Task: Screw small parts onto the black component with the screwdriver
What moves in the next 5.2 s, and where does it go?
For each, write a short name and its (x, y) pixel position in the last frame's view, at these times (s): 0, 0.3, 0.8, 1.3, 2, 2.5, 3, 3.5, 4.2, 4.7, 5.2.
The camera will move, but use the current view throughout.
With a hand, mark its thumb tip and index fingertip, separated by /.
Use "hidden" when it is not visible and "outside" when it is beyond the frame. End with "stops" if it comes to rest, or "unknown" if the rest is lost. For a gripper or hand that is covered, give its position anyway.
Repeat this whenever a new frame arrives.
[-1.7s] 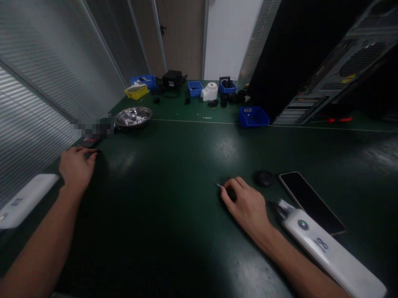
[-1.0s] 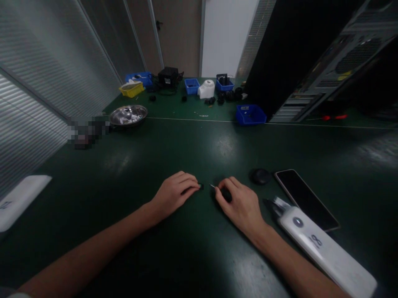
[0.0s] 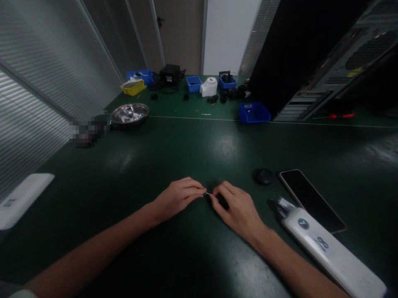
small black-handled screwdriver: (220, 199) (220, 199) (220, 200) (224, 196) (227, 193) (226, 193) (227, 193) (227, 193) (227, 193) (226, 194) (223, 198)
small black component: (203, 195) (203, 195) (204, 197) (203, 193) (202, 194) (95, 153) (82, 155) hidden hidden hidden hidden
small black component: hidden hidden hidden hidden hidden hidden hidden (89, 152) (87, 154) (189, 183) (199, 190)
left hand: (201, 197)/(208, 194) (201, 197)/(209, 194) (203, 200)/(211, 196) (200, 198)/(214, 186) (199, 199)/(208, 194) (103, 152)/(102, 147) (89, 153)/(86, 149) (89, 154)/(88, 150) (92, 154)/(86, 152) (185, 183)/(188, 182) (200, 193)/(207, 187)
right hand: (213, 196)/(214, 199) (213, 196)/(214, 199) (212, 197)/(212, 201) (219, 191)/(222, 194) (222, 188)/(225, 192) (222, 188)/(224, 192) (221, 189)/(224, 192) (221, 189)/(224, 192) (222, 189)/(224, 192) (221, 190)/(223, 193) (217, 193)/(219, 196)

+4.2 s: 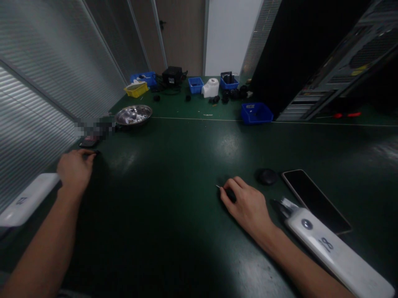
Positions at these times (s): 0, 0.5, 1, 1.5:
small black-handled screwdriver: (229, 193) (228, 194) (226, 197) (222, 200)
small black component: (93, 154) (191, 183) (202, 189) (204, 195)
left hand: (97, 154)/(92, 152) (188, 183)/(190, 181) (202, 192)/(209, 187) (204, 198)/(213, 194)
right hand: (224, 188)/(226, 192) (223, 189)/(225, 192) (219, 192)/(221, 196) (214, 197)/(216, 200)

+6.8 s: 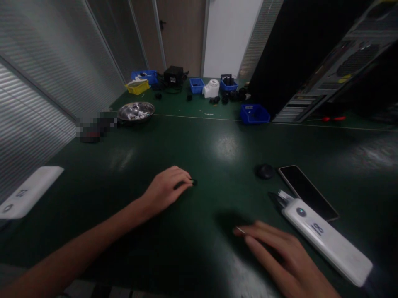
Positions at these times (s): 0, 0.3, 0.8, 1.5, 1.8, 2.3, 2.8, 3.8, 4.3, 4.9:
small black-handled screwdriver: (252, 238) (228, 196) (227, 198) (228, 196) (236, 194) (237, 189) (238, 188) (237, 190) (232, 190) (231, 195)
small black component: (189, 183) (202, 190) (203, 191) (207, 192) (203, 192) (190, 171) (103, 148) hidden hidden hidden
small black component: hidden hidden hidden hidden hidden hidden hidden (104, 147) (173, 160) (205, 186)
left hand: (187, 185)/(190, 184) (207, 193)/(209, 191) (206, 195)/(213, 190) (208, 195)/(219, 185) (206, 194)/(215, 188) (185, 174)/(192, 167) (107, 148)/(105, 144) (105, 149)/(101, 147) (171, 164)/(172, 160) (208, 191)/(213, 186)
right hand: (246, 238)/(233, 223) (221, 193)/(221, 195) (221, 195)/(220, 198) (223, 191)/(221, 192) (230, 189)/(232, 191) (231, 184)/(231, 187) (232, 184)/(231, 187) (230, 186)/(230, 186) (226, 191)/(225, 188) (225, 193)/(223, 193)

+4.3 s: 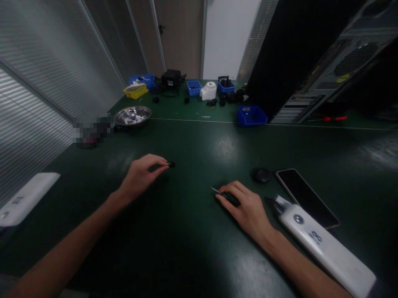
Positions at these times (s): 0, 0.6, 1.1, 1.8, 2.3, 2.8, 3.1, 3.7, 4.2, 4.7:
small black component: (167, 165) (200, 192) (202, 196) (205, 195) (207, 191) (101, 153) (99, 154) hidden hidden hidden
left hand: (164, 170)/(166, 166) (202, 197)/(207, 192) (203, 198)/(209, 196) (203, 198)/(215, 189) (206, 193)/(214, 189) (108, 154)/(107, 149) (106, 153)/(103, 149) (105, 154)/(106, 150) stops
right hand: (221, 197)/(220, 194) (219, 199)/(217, 199) (216, 202)/(213, 199) (222, 192)/(221, 191) (226, 190)/(224, 190) stops

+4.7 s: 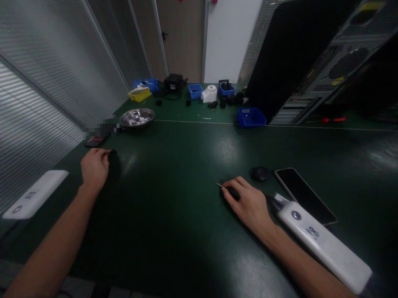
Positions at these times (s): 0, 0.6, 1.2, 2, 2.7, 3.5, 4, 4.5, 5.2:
small black-handled screwdriver: (231, 192) (231, 192) (219, 188) (219, 179) (217, 181) (224, 178) stops
small black component: (111, 152) (110, 151) (154, 156) (197, 172) (203, 177) (200, 176) (180, 158) (102, 151) hidden
left hand: (109, 154)/(110, 150) (110, 154)/(110, 150) (157, 159)/(157, 156) (200, 175)/(205, 170) (202, 178)/(209, 177) (201, 179)/(212, 168) (178, 161)/(183, 154) (107, 150)/(105, 148) (101, 149)/(99, 146)
right hand: (226, 188)/(224, 188) (226, 188)/(224, 188) (215, 184)/(215, 185) (214, 175)/(214, 179) (211, 177)/(210, 179) (221, 173)/(221, 176) stops

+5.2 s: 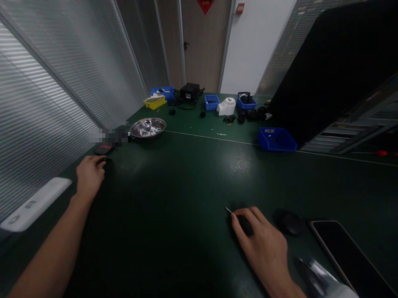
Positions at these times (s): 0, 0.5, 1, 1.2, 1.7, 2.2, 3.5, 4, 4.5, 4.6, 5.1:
small black component: hidden (107, 159) (107, 160) (108, 161) (215, 212) (212, 211) (209, 209) (226, 212) (152, 167) (122, 162) (92, 165)
left hand: (106, 161)/(106, 157) (106, 163)/(103, 157) (107, 161)/(106, 159) (109, 161)/(107, 160) (217, 219)/(221, 220) (210, 213)/(219, 209) (211, 221)/(227, 206) (221, 215)/(232, 213) (150, 172)/(155, 165) (125, 165)/(125, 159) (96, 163)/(94, 160)
right hand: (235, 215)/(235, 216) (234, 216)/(234, 216) (234, 215)/(235, 215) (234, 216)/(234, 216) (229, 217)/(229, 218) (228, 219)/(228, 222) (231, 215)/(232, 216) stops

